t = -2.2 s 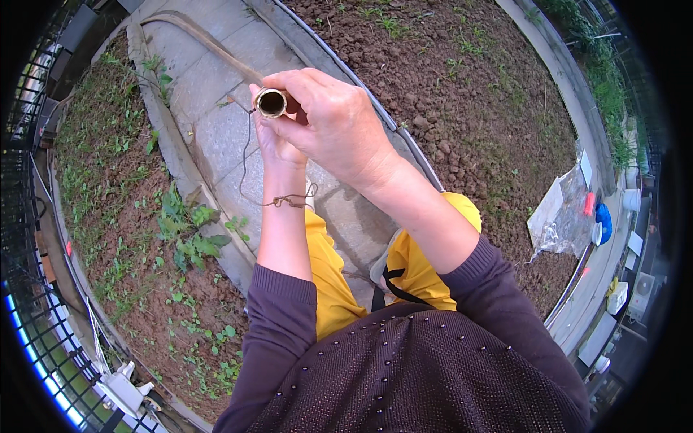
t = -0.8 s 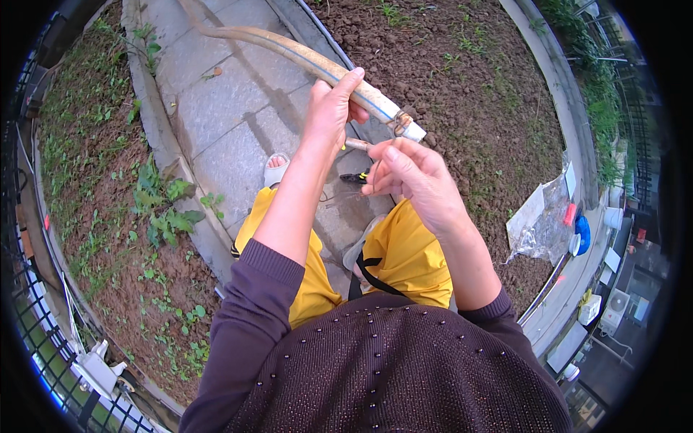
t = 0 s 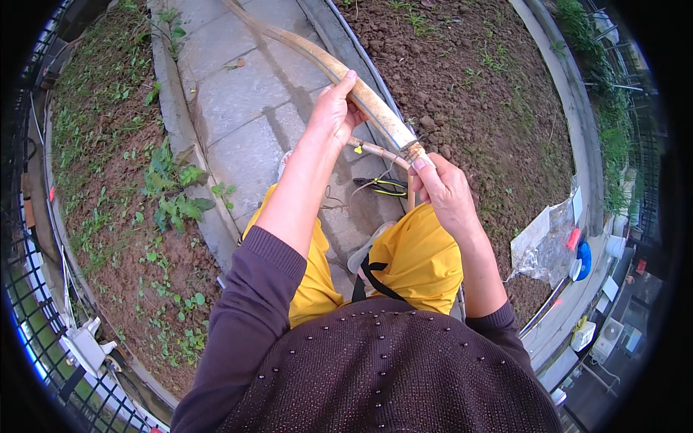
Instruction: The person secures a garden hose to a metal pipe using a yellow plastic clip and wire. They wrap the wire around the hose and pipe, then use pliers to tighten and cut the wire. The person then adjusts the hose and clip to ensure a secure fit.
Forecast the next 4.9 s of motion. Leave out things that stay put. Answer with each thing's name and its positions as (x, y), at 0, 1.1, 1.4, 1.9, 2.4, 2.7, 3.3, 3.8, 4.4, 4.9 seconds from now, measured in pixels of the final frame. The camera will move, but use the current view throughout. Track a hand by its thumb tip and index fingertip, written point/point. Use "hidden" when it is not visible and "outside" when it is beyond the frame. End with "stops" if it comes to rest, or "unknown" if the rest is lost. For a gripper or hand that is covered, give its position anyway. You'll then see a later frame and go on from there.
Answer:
tan garden hose: (319, 56) (294, 74) (302, 79) (305, 92) (309, 89) (308, 99) (314, 86) (328, 89) stops
short white pipe: (422, 162) (394, 206) (409, 226) (416, 222) (423, 204) (414, 182) (443, 168) (451, 184) (453, 201) (432, 195)
rusty metal wire: (388, 171) (358, 187) (363, 188) (366, 164) (343, 160) (339, 158) (354, 148) (369, 164) (372, 164) (356, 128)
left hand: (350, 72)/(358, 79) (297, 75)/(314, 85) (299, 76)/(317, 85) (290, 80)/(315, 88) (357, 128)/(367, 132) (351, 123)/(358, 127) (360, 108)/(367, 114) (384, 113)/(389, 117) (380, 118)/(389, 121) (375, 107)/(394, 123)
right hand: (419, 159)/(414, 176) (402, 207)/(398, 234) (431, 250)/(425, 282) (440, 258)/(439, 276) (460, 235)/(451, 234) unknown

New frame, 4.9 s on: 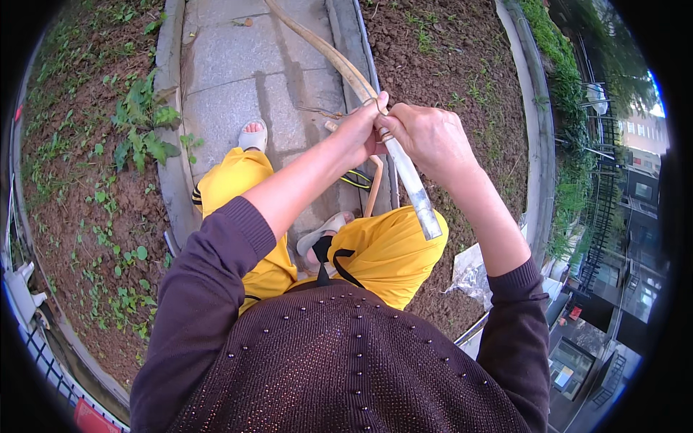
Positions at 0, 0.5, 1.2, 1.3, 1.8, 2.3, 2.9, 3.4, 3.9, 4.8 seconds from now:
tan garden hose: (343, 63) (340, 61) (350, 60) (346, 59) (349, 56) (356, 56) (354, 59) (351, 57) (356, 64) (347, 60)
short white pipe: (412, 184) (399, 194) (393, 196) (388, 196) (379, 198) (378, 203) (387, 201) (396, 189) (404, 192) (391, 192)
rusty metal wire: (370, 103) (361, 76) (396, 101) (396, 91) (385, 96) (389, 110) (392, 126) (403, 125) (407, 143) (369, 83)
left hand: (383, 94)/(394, 113) (383, 100)/(389, 114) (389, 97)/(390, 111) (385, 96)/(385, 109) (384, 92)/(388, 108) (388, 93)/(392, 109) (387, 91)/(389, 108) (385, 87)/(385, 102) (387, 97)/(383, 109) (384, 96)/(380, 110)
right hand: (387, 119)/(403, 125) (384, 105)/(398, 119) (416, 99)/(409, 103) (416, 112)/(405, 91) (392, 124)/(387, 101) (398, 128)/(401, 109) (393, 129)/(411, 130) (415, 142)/(406, 131) (412, 170)/(415, 156) (365, 69)/(360, 71)

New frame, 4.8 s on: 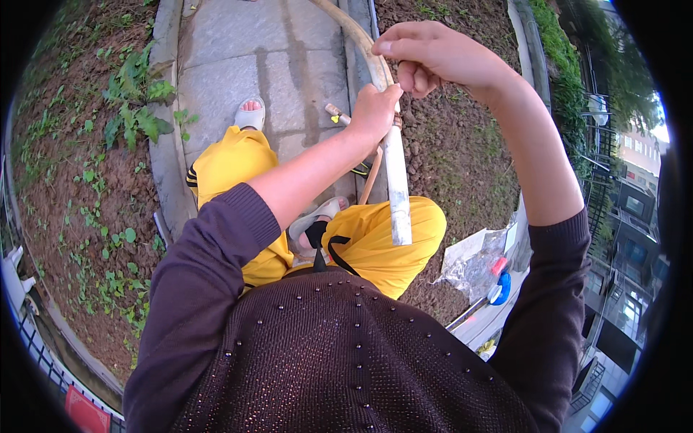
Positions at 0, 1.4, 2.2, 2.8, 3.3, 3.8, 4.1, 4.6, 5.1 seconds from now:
tan garden hose: (364, 43) (363, 21) outside (344, 9) (351, 26) (373, 35) (379, 39) (380, 42) (375, 47)
short white pipe: (397, 184) (323, 159) (293, 163) (304, 170) (328, 177) (374, 187) (392, 186) (400, 187) (381, 168)
rusty metal wire: (392, 70) (360, 45) (345, 71) (350, 71) (362, 77) (404, 111) (412, 121) (415, 137) (411, 120)
left hand: (399, 85)/(393, 98) (378, 59)/(379, 78) (368, 56)/(361, 82) (359, 56)/(362, 85) (367, 57)/(370, 83) (396, 67)/(392, 88) (404, 70)/(400, 89) (410, 81)/(400, 96) (401, 62)/(392, 77)
right hand: (391, 55)/(383, 57) (388, 78)/(376, 58) (367, 60)/(344, 53) (352, 63)/(361, 49) (371, 75)/(373, 76) (407, 123)/(416, 128) (415, 137)/(423, 139) (422, 150)/(427, 149) (430, 132)/(436, 127)

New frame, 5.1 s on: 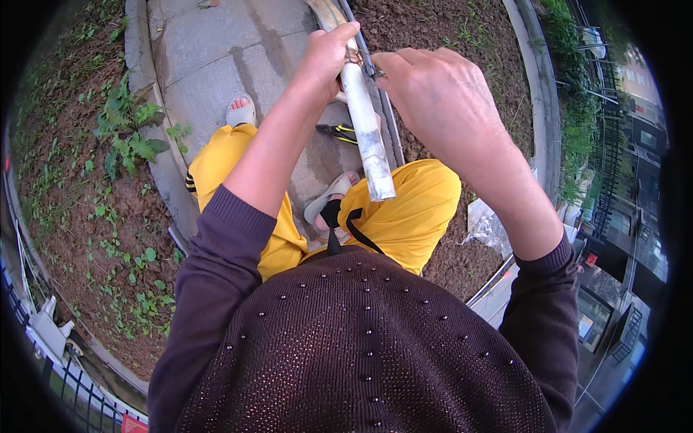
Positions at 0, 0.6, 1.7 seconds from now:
tan garden hose: (326, 13) (304, 1) outside
short white pipe: (367, 130) (293, 128) (306, 118)
rusty metal wire: (374, 70) (341, 59) (342, 40)
yellow and black pliers: (339, 132) (341, 128) (356, 90)
left hand: (356, 20)/(352, 37) (310, 8)/(314, 32) (301, 12)/(303, 31)
right hand: (398, 78)/(402, 71) (355, 121)/(355, 120) (345, 123)/(350, 109)

